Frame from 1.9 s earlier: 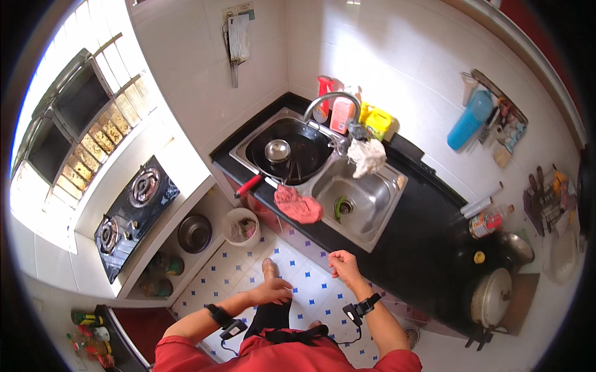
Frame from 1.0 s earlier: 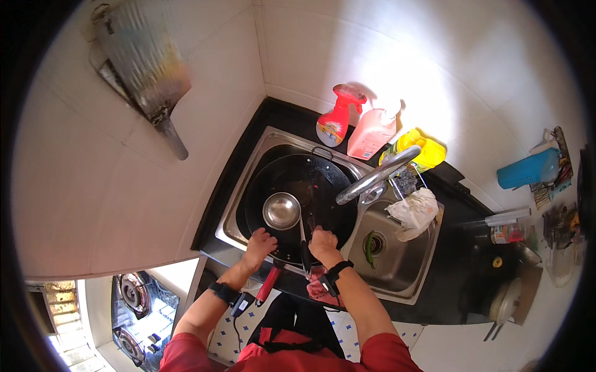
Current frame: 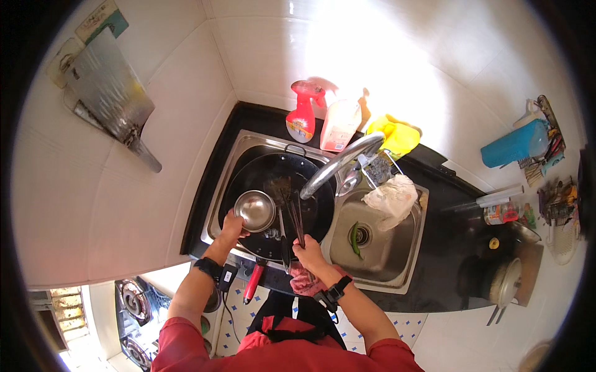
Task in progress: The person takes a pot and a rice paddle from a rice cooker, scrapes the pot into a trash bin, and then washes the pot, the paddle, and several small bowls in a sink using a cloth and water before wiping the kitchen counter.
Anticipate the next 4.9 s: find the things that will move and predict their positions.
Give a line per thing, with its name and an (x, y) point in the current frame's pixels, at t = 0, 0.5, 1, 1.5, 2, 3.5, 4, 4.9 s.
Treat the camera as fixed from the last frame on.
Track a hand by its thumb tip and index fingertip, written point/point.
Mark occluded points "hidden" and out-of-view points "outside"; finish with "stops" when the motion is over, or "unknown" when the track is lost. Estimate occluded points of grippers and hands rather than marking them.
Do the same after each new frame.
small steel bowl: (254, 211) (245, 201) (226, 205) (251, 228) (283, 238) (345, 240) stops
black wok with red handle: (279, 206) (279, 206) (279, 206) (279, 206) (279, 206) (276, 203) (275, 202) (252, 178)
metal spatula with dark handle: (281, 225) (280, 234) (290, 252) (297, 246) (329, 246) (373, 274) (310, 252) (283, 244)
bunch of dark chopsticks: (297, 221) (280, 233) (303, 249) (309, 263) (343, 265) (387, 285) (314, 256) (292, 251)
left hand: (242, 220)/(241, 209) (229, 212)/(236, 187) (216, 214)/(216, 201) (243, 238)/(243, 227) (272, 250)/(271, 236) (261, 283)/(248, 274) (258, 276)/(257, 278) (224, 254)/(218, 254)
right hand: (293, 244)/(298, 242) (278, 256)/(284, 248) (313, 283)/(303, 281) (316, 303)/(312, 280) (349, 305)/(348, 279) (386, 321)/(387, 301) (326, 283)/(327, 274) (294, 276)/(288, 263)

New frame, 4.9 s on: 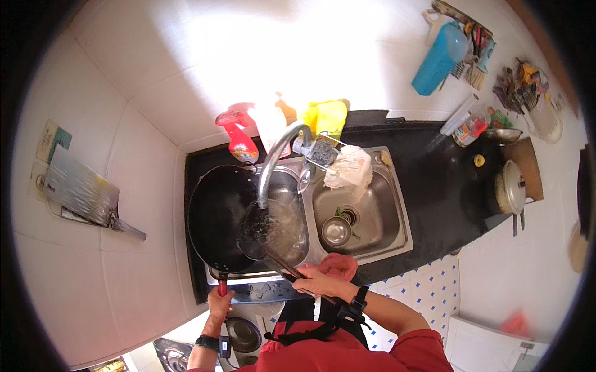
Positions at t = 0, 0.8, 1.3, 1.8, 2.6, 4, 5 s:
small steel bowl: (336, 232) (336, 232) (336, 232) (336, 232) (336, 232) (283, 232) (299, 247)
black wok with red handle: (228, 219) (240, 216) (256, 227) (257, 232) (261, 223) stops
metal spatula with dark handle: (277, 262) (303, 267) (293, 257) (262, 264) (254, 249) (254, 249) hidden
bunch of dark chopsticks: (284, 265) (280, 266) (300, 254) (283, 254) (254, 218) hidden hidden
left hand: (234, 292)/(229, 295) (223, 292)/(214, 289) (271, 297)/(267, 299) (275, 300)/(265, 300) (254, 285)/(253, 286) (262, 233)/(255, 230) (299, 255)/(301, 240)
right hand: (295, 285)/(287, 276) (292, 284)/(293, 284) (313, 275)/(311, 265) (295, 272)/(298, 261) (354, 239)/(355, 236) (300, 238)/(298, 240) (347, 265)/(344, 267)

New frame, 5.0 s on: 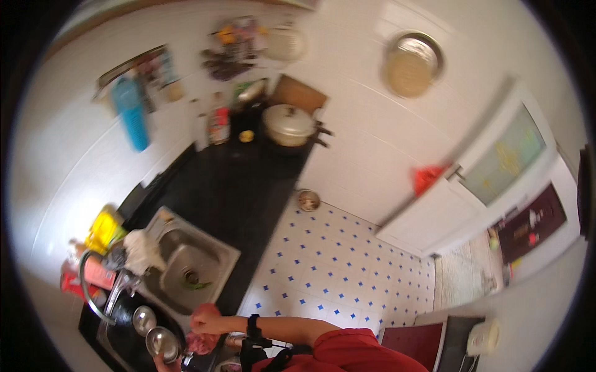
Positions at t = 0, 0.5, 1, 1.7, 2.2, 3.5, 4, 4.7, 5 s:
small steel bowl: (162, 344) (358, 267) (439, 215) (493, 232) (506, 231) (510, 221) (508, 218) (507, 226) (507, 230)
left hand: (165, 349)/(159, 339) (357, 267)/(350, 261) (437, 212)/(432, 213) (491, 229)/(489, 230) (505, 229)/(503, 229) (509, 221)/(507, 220) (507, 217)/(505, 216) (512, 226)/(510, 228) (512, 229)/(510, 231)
right hand: (194, 330)/(197, 332) (406, 279)/(399, 277) (472, 250)/(469, 249) (493, 257)/(491, 258) (504, 263)/(502, 263) (511, 259)/(510, 260) (509, 254)/(508, 255) (513, 260)/(512, 261) (513, 260)/(513, 262)

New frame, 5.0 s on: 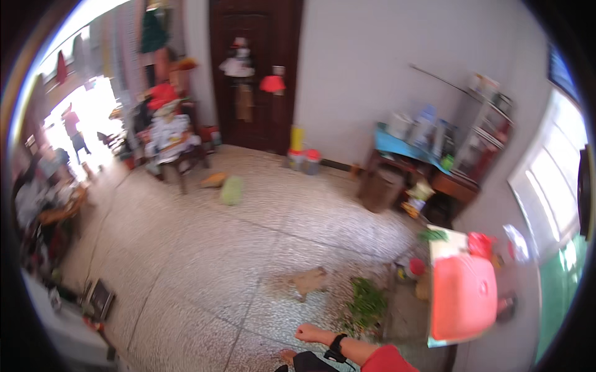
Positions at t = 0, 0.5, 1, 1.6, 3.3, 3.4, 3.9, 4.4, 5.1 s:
right hand: (296, 337)/(303, 341) (261, 368)/(266, 367) outside outside unknown

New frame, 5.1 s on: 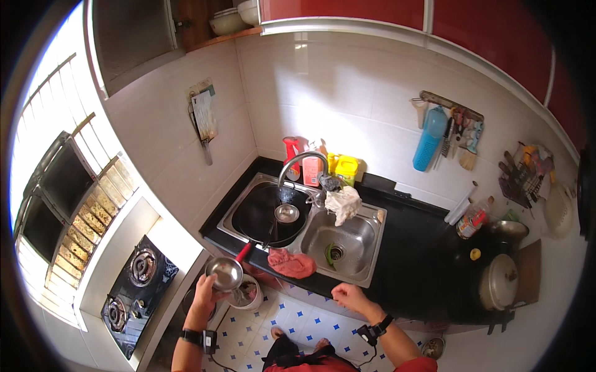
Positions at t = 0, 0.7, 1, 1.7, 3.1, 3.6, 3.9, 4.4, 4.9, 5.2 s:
small steel bowl: (223, 274) (277, 178) (288, 172) (300, 156) (284, 206) (278, 206) (278, 208) (280, 217) (276, 216) (277, 222)
white dishcloth: (343, 204) (343, 204) (343, 204) (343, 204) (343, 204) (343, 204) (340, 198) (286, 213) (278, 223) (277, 216)
left hand: (214, 276)/(218, 273) (270, 178)/(268, 179) (281, 169)/(281, 173) (294, 153)/(295, 158) (275, 206)/(278, 205) (272, 206)/(275, 206) (271, 208)/(273, 207) (275, 212)/(275, 215) (268, 208)/(273, 211) (271, 216)/(274, 217)
right hand: (335, 294)/(334, 295) (319, 149)/(320, 152) (310, 142)/(313, 143) (310, 148)/(312, 146) (312, 199)/(312, 200) (336, 219)/(341, 221) (340, 207)/(342, 207) (285, 211)/(287, 211) (270, 217)/(269, 215) (276, 219)/(278, 219)

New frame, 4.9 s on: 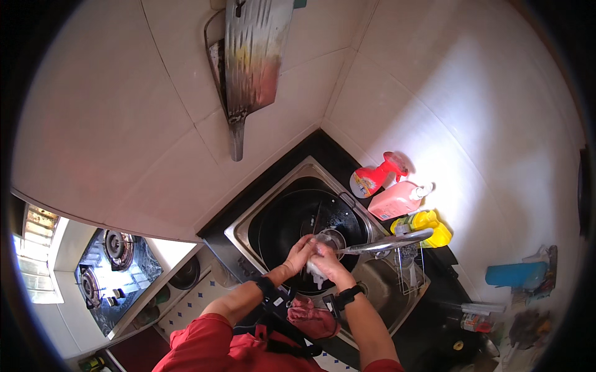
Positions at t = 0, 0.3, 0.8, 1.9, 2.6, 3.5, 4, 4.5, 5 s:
small steel bowl: (319, 253) (315, 256) (320, 269) (321, 258) (320, 260) (312, 258) (320, 247) (323, 248) (325, 249)
white dishcloth: (318, 263) (319, 248) (322, 267) (327, 265) (321, 260) (304, 241) (325, 243) (324, 248) (321, 265)
left hand: (313, 241)/(315, 237) (310, 246)/(313, 242) (314, 249)/(324, 250) (314, 253)/(312, 246) (312, 252)/(315, 242) (311, 256)/(313, 243) (305, 252)/(307, 232) (310, 238)/(315, 234) (311, 245)/(313, 233)
right hand: (310, 253)/(309, 244) (317, 258)/(319, 253) (316, 272)/(311, 258) (321, 253)/(322, 249) (317, 271)/(312, 261) (308, 260)/(307, 246) (319, 250)/(323, 248) (315, 245)/(318, 243) (318, 253)/(320, 255)

